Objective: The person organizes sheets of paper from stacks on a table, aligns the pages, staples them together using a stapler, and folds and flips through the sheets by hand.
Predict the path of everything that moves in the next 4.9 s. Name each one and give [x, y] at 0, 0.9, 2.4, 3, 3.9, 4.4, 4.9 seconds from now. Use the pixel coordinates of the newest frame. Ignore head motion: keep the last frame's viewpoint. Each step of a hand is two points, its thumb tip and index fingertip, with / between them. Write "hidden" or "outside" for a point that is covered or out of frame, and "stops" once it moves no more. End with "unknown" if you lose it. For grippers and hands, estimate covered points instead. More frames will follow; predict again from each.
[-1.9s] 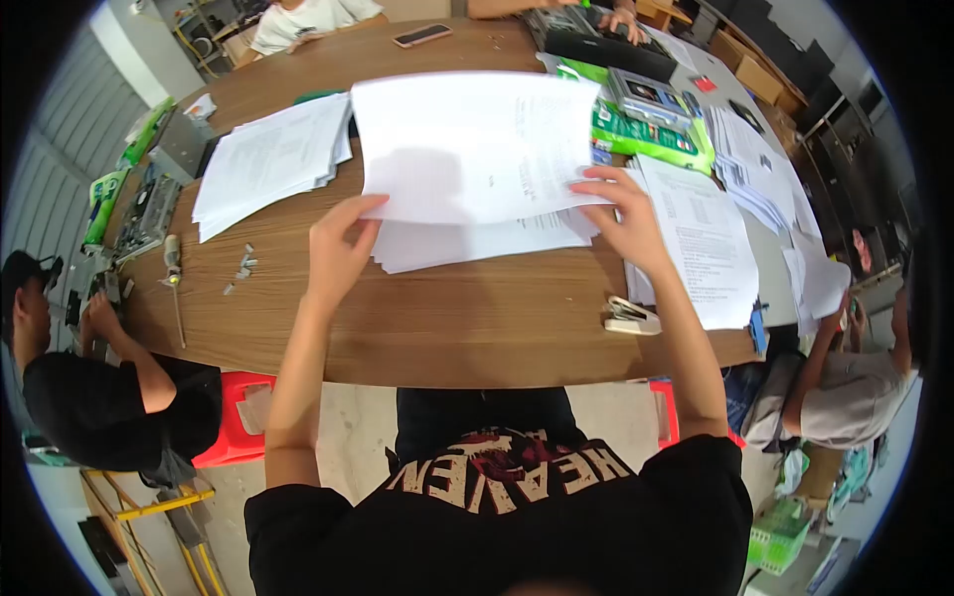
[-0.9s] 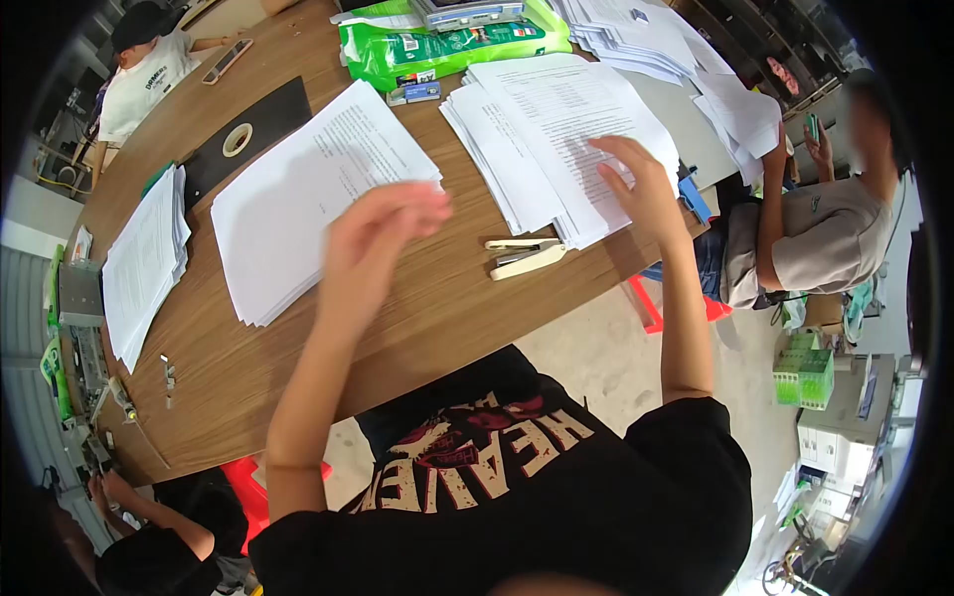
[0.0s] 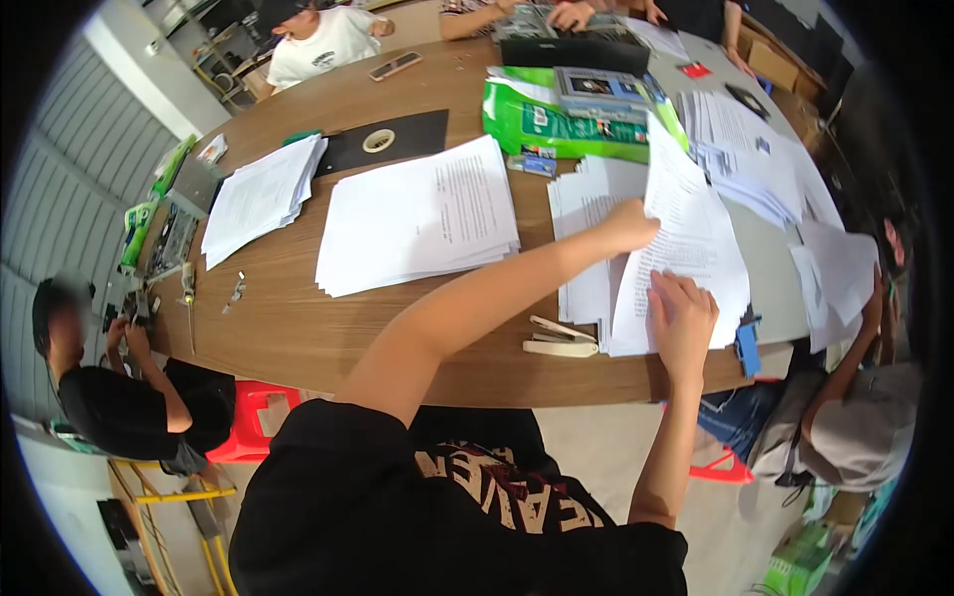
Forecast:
set of printed sheets: [683, 238] [353, 256] [271, 292] [337, 325] [358, 326] [325, 334] [293, 329]
left hand: [660, 223]/[658, 214] [293, 337]/[312, 309] [296, 341]/[299, 316] [378, 397]/[403, 378] [393, 388]/[408, 392] [299, 344]/[328, 326] [281, 365]/[292, 335]
right hand: [657, 296]/[657, 277] [422, 338]/[422, 316] [353, 345]/[355, 314] [407, 281]/[411, 271] [463, 265]/[469, 258] [400, 337]/[387, 333] [407, 381]/[386, 381]

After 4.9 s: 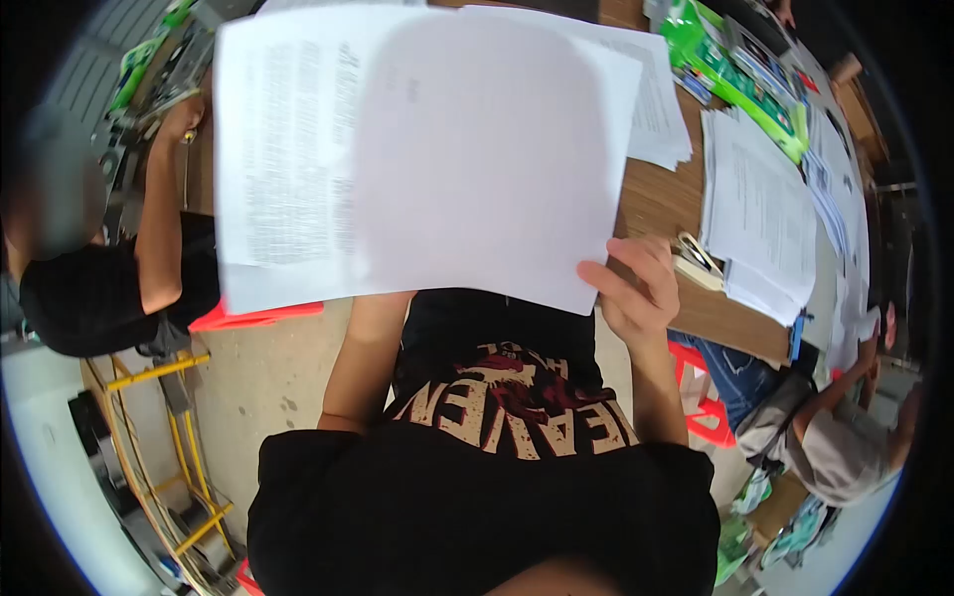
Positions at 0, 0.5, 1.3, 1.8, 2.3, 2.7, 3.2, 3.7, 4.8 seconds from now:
set of printed sheets: [425, 161] [466, 190] [481, 99] [446, 164] [543, 259] [569, 227] [548, 182] [569, 171] [556, 163]
left hand: [373, 214]/[389, 171] [356, 208]/[344, 174] outside [473, 32]/[494, 21] [516, 193]/[548, 156] [547, 155]/[557, 136] [596, 117]/[587, 108] [368, 2]/outside [403, 176]/[399, 154]
right hand: [593, 271]/[584, 268] [606, 255]/[596, 246] [677, 218]/[671, 209] [705, 241]/[729, 191] [627, 259]/[625, 241] [662, 274]/[659, 260] [653, 272]/[658, 235] [693, 196]/[688, 178] [675, 255]/[677, 225]

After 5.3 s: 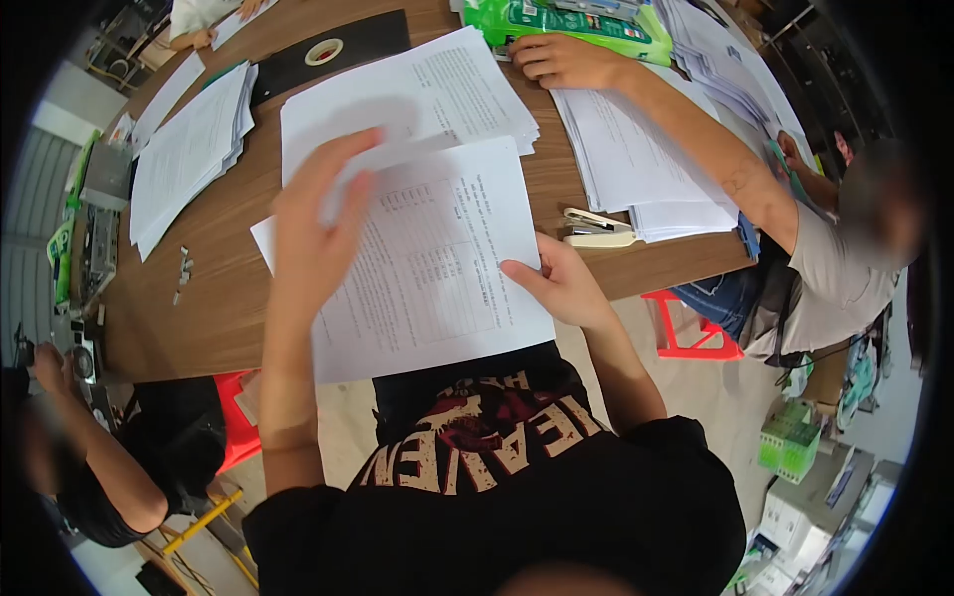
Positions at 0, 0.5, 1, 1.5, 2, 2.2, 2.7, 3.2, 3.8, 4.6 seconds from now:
set of printed sheets: [417, 261] [426, 253] [422, 261] [446, 267] [434, 266] [427, 263] [415, 268] [415, 279] [402, 286] [396, 281]
cream stapler: [598, 229] [598, 229] [598, 229] [598, 229] [598, 229] [598, 229] [592, 228] [582, 204] [545, 204] [572, 220]
left hand: [364, 173]/[372, 133] [487, 150]/[478, 152] [481, 150]/[476, 147] [487, 155]/[488, 158] [486, 154]/[485, 159] [482, 150]/[480, 155] [454, 157]/[459, 158] [469, 183]/[477, 178] [464, 201]/[484, 185] [452, 186]/[457, 177]
right hand: [506, 268]/[493, 242] [524, 237]/[534, 188] [516, 180]/[512, 131] [533, 149]/[520, 143] [530, 146]/[519, 139] [527, 143]/[514, 146] [586, 236]/[595, 192] [578, 235]/[583, 180] [534, 229]/[548, 171] [563, 241]/[573, 200]

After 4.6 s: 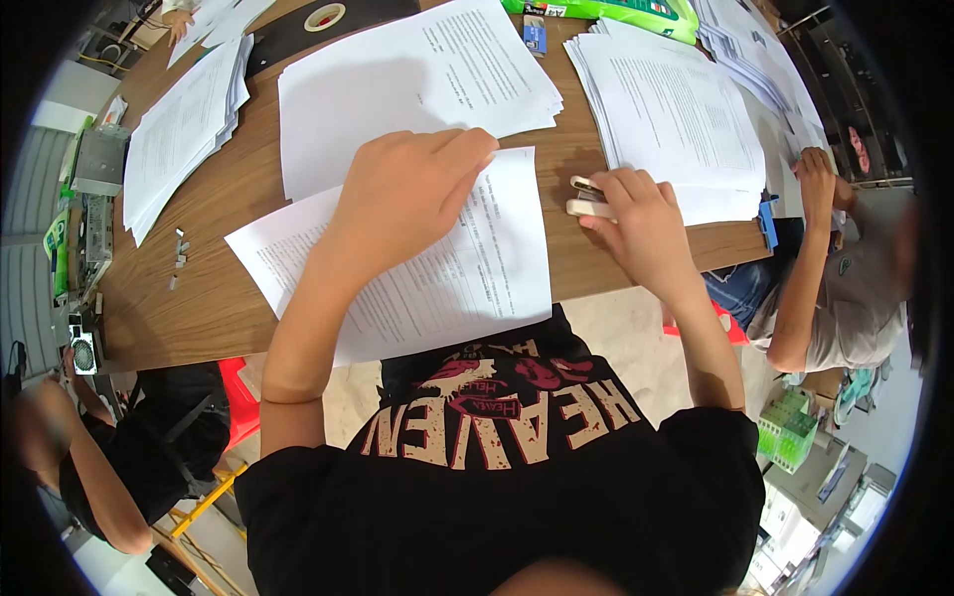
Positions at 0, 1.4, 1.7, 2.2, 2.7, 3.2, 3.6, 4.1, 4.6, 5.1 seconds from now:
set of printed sheets: [405, 261] [425, 68] stops
set of printed sheets: [674, 116] [674, 116] [674, 116] [740, 129] [753, 131] [784, 88] outside [397, 183] [381, 137] [411, 125]
cream stapler: [595, 200] [621, 213] stops
left hand: [474, 164]/[479, 154] [322, 184]/[343, 153] [512, 103]/[530, 103] [684, 89]/[675, 53] [700, 86]/[690, 67] [762, 16]/outside [355, 56]/[296, 5] [348, 260]/[311, 220] [379, 255]/[374, 217] [377, 239]/[373, 204]
right hand: [586, 224]/[599, 180] [605, 109]/[586, 87] [706, 180]/[705, 162] [708, 190]/[713, 175] [705, 188]/[712, 174] [763, 205]/[788, 199] [724, 186]/[724, 77] [528, 238]/[515, 179] [504, 232]/[505, 188] [511, 209]/[503, 187]

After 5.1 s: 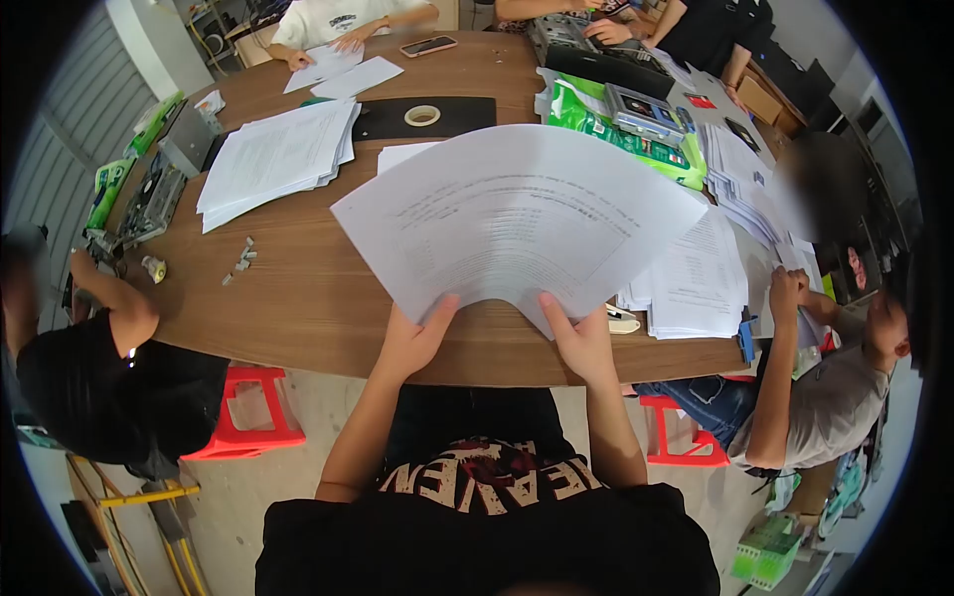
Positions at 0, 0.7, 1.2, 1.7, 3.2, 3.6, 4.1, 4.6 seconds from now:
set of printed sheets: [514, 221] [511, 220] [515, 223] [470, 314] [488, 270] [409, 265] [358, 322] [421, 327]
left hand: [448, 296]/[449, 272] [444, 289]/[446, 286] [450, 306]/[450, 285] [350, 336]/[395, 270] [418, 342]/[421, 336] [280, 313]/[279, 293] [306, 265]/[339, 244] [374, 248]/[398, 233]
right hand: [546, 295]/[542, 282] [539, 304]/[538, 291] [568, 292]/[567, 276] [597, 278]/[560, 259] [551, 339]/[550, 326] [519, 384]/[526, 325] [447, 252]/[436, 168] [483, 271]/[511, 274]

